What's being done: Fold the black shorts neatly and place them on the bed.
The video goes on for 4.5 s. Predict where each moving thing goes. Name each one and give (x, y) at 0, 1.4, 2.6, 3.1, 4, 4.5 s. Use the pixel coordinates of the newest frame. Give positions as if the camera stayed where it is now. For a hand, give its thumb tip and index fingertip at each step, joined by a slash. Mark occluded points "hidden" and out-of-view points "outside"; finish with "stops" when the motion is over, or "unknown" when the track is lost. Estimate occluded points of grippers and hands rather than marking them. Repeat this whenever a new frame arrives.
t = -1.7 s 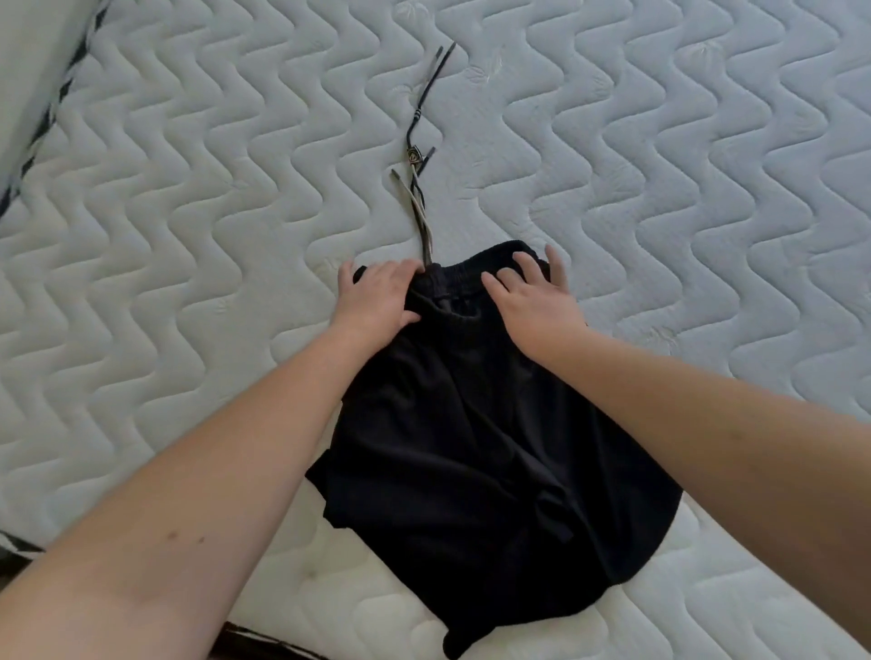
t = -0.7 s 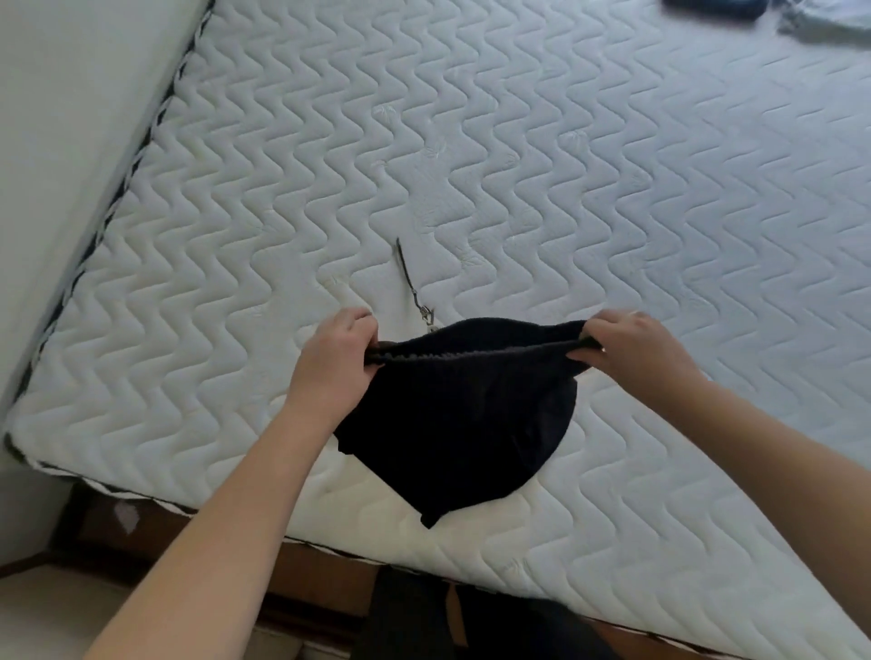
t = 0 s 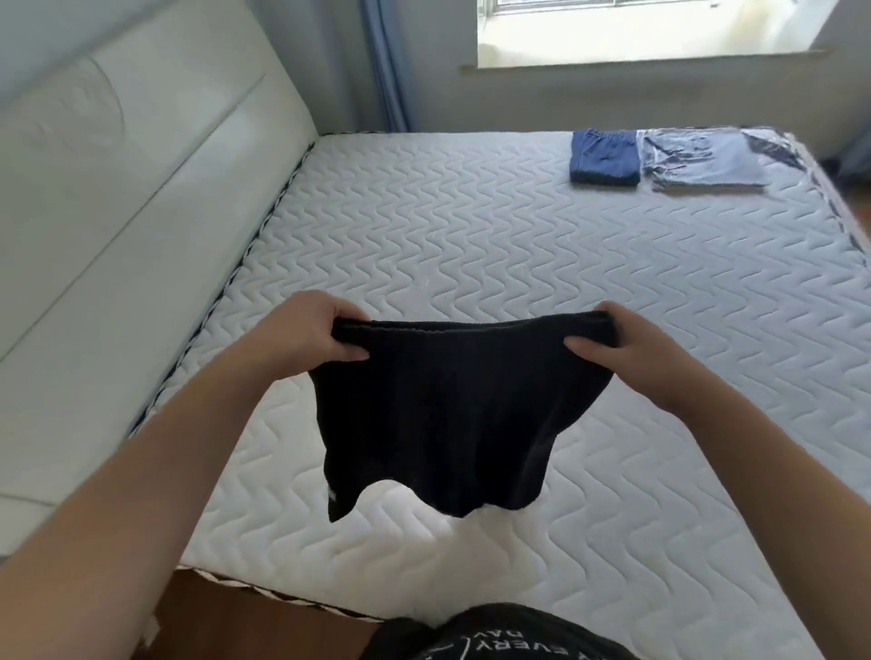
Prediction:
black shorts: (452, 406) (379, 371) (392, 425) (385, 421) (384, 430) (395, 424)
left hand: (367, 358)/(373, 341) (324, 285)/(356, 306) (412, 383)/(417, 334) (406, 381)/(394, 344) (384, 396)/(375, 352) (383, 385)/(369, 358)
right hand: (564, 338)/(575, 333) (460, 279)/(457, 269) (462, 341)/(459, 329) (436, 382)/(453, 397) (431, 371)/(436, 385) (453, 358)/(464, 375)

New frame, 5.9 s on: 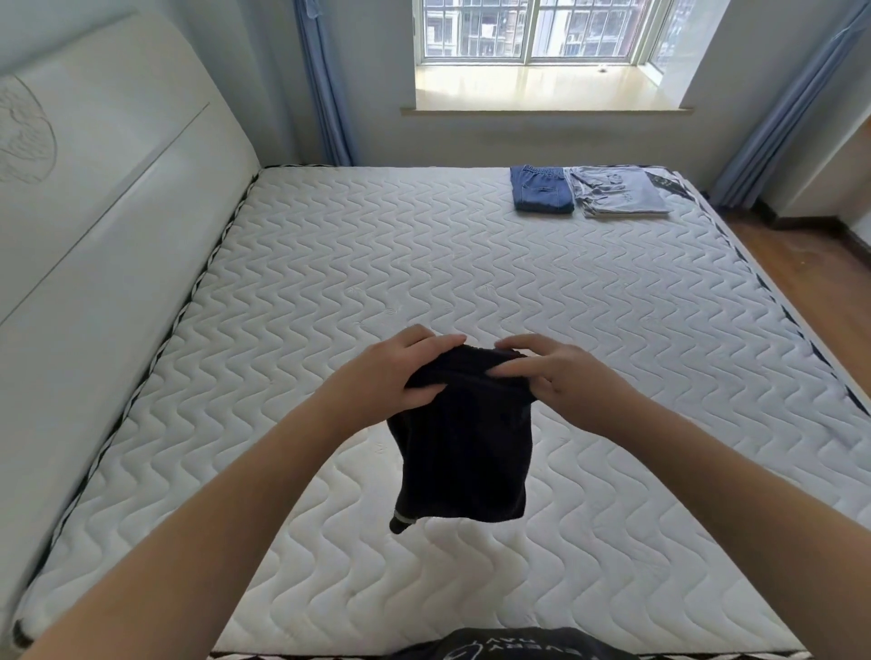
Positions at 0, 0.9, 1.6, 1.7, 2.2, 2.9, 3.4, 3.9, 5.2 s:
black shorts: (465, 435) (516, 425) (493, 418) (500, 418) (594, 387) (582, 401) (619, 452) (546, 504) (455, 482)
left hand: (442, 382)/(463, 333) (444, 386)/(442, 369) (489, 378)/(495, 354) (495, 381)/(501, 361) (579, 363)/(583, 343) (530, 380)/(531, 350) (530, 493)/(511, 475) (468, 543)/(456, 528) (420, 457)/(413, 436)
right hand: (528, 372)/(487, 378) (515, 374)/(526, 356) (528, 372)/(534, 315) (537, 374)/(545, 322) (648, 389)/(618, 406) (674, 383)/(655, 389) (723, 395)/(706, 405) (597, 441)/(598, 447) (503, 439)/(512, 436)

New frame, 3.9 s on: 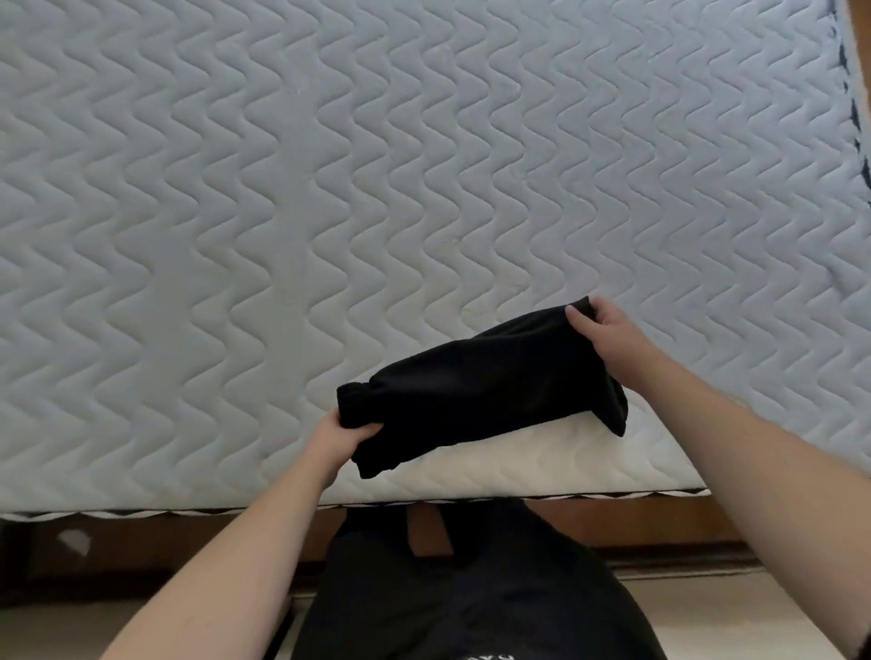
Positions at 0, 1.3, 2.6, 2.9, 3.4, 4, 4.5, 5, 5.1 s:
black shorts: (483, 384) (381, 342) (402, 337) stops
left hand: (384, 423)/(372, 405) (336, 313)/(326, 286) (419, 286)/(415, 260) (405, 268)/(409, 254) (403, 250)/(403, 245) (408, 252)/(399, 239) (396, 257)/(376, 257) (396, 266)/(386, 258) (405, 255)/(394, 251)
right hand: (562, 310)/(561, 316) (446, 288)/(459, 283) (493, 280)/(501, 271) (498, 265)/(503, 250) (494, 268)/(507, 271) (495, 268)/(503, 252) (498, 252)/(505, 239) (478, 264)/(480, 256) (485, 264)/(477, 254)

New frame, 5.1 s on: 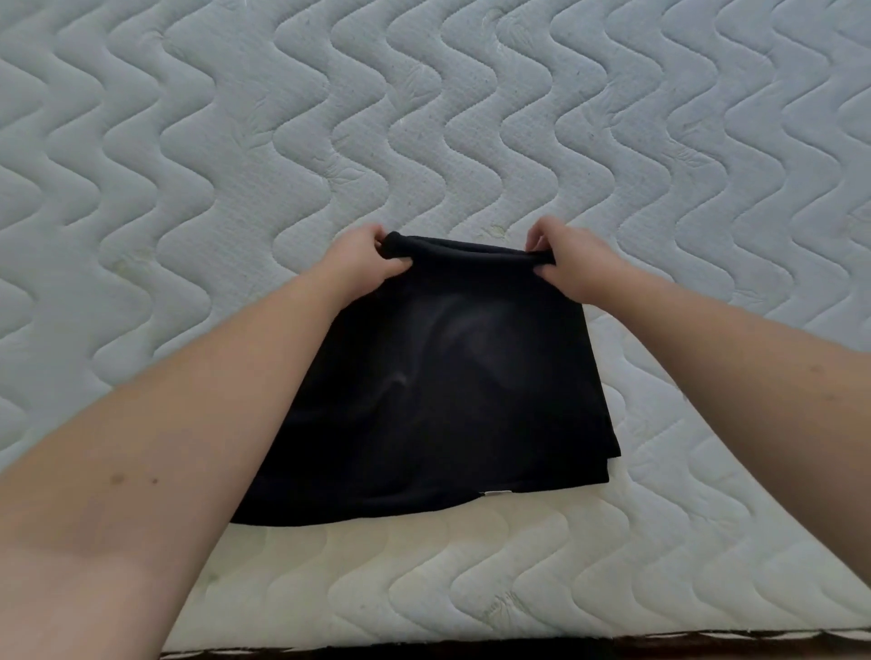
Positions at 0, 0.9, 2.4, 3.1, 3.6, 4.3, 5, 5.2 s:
black shorts: (411, 388) (369, 419) (372, 425) (381, 432) (388, 434) (451, 427) (464, 430) (519, 439)
left hand: (412, 259)/(394, 253) (431, 440)/(437, 394) (573, 479)/(569, 410) (585, 433)/(578, 387) (610, 470)/(591, 412) (571, 310)/(562, 308) (595, 338)/(591, 317) (678, 357)/(686, 333)
right hand: (540, 268)/(527, 252) (582, 390)/(553, 343) (617, 389)/(620, 379) (609, 447)/(610, 447) (637, 439)/(631, 450) (610, 452)/(628, 447) (621, 442)/(635, 451) (695, 468)/(699, 460)

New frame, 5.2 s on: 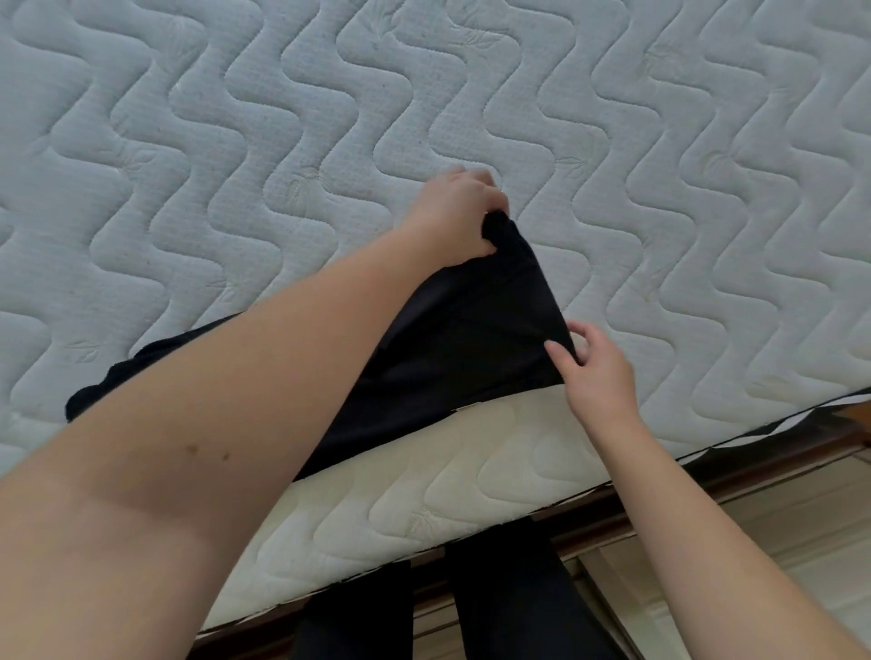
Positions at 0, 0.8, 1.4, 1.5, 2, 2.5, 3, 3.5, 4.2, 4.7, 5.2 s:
black shorts: (381, 365) (189, 406) (176, 416) (179, 415) (237, 407) (128, 263) (278, 322) (281, 322) (289, 330) (305, 330) (295, 327)
left hand: (497, 241)/(502, 216) (193, 304)/(189, 288) (47, 394)/(68, 389) (27, 390)/(67, 386) (164, 406)/(161, 351) (63, 337)/(29, 294) (246, 429)/(239, 402) (197, 294)/(165, 293) (245, 300)/(218, 259) (249, 303)/(228, 264) (198, 348)/(172, 343)
right hand: (547, 340)/(554, 332) (268, 403)/(273, 366) (69, 507)/(78, 436) (66, 514)/(79, 457) (270, 336)/(297, 273) (246, 239)/(203, 207) (419, 396)/(386, 364) (301, 257)/(346, 210) (281, 277)/(279, 228) (317, 265)/(328, 212) (355, 298)/(385, 270)

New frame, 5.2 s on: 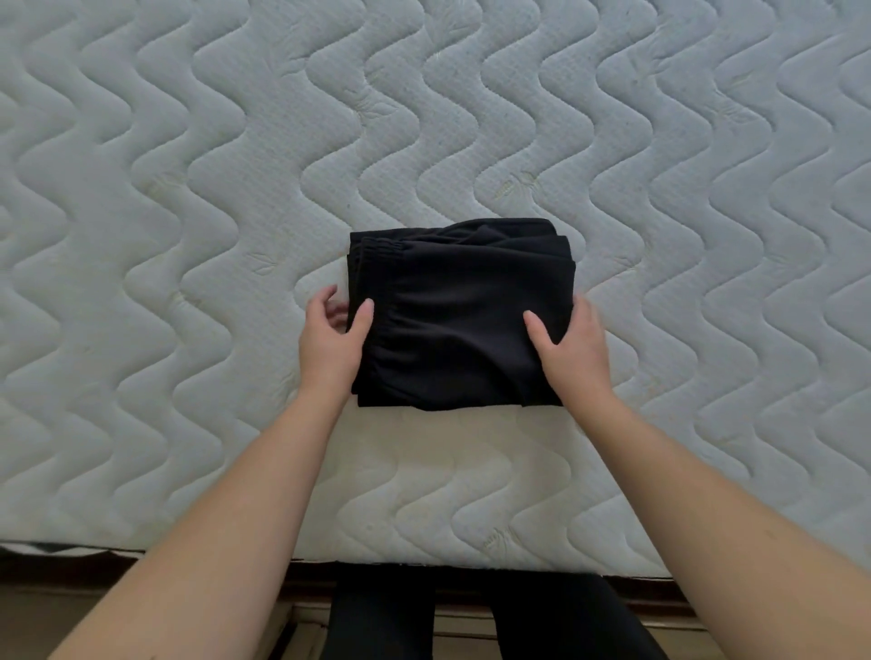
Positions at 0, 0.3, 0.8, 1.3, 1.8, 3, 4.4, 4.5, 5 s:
black shorts: (460, 316) (459, 322) (559, 490) hidden hidden hidden hidden hidden hidden
left hand: (372, 302)/(342, 287) (401, 315)/(377, 293) (357, 453)/(353, 402) unknown
right hand: (529, 311)/(558, 294) (518, 316)/(548, 296) (759, 445)/(778, 389) unknown

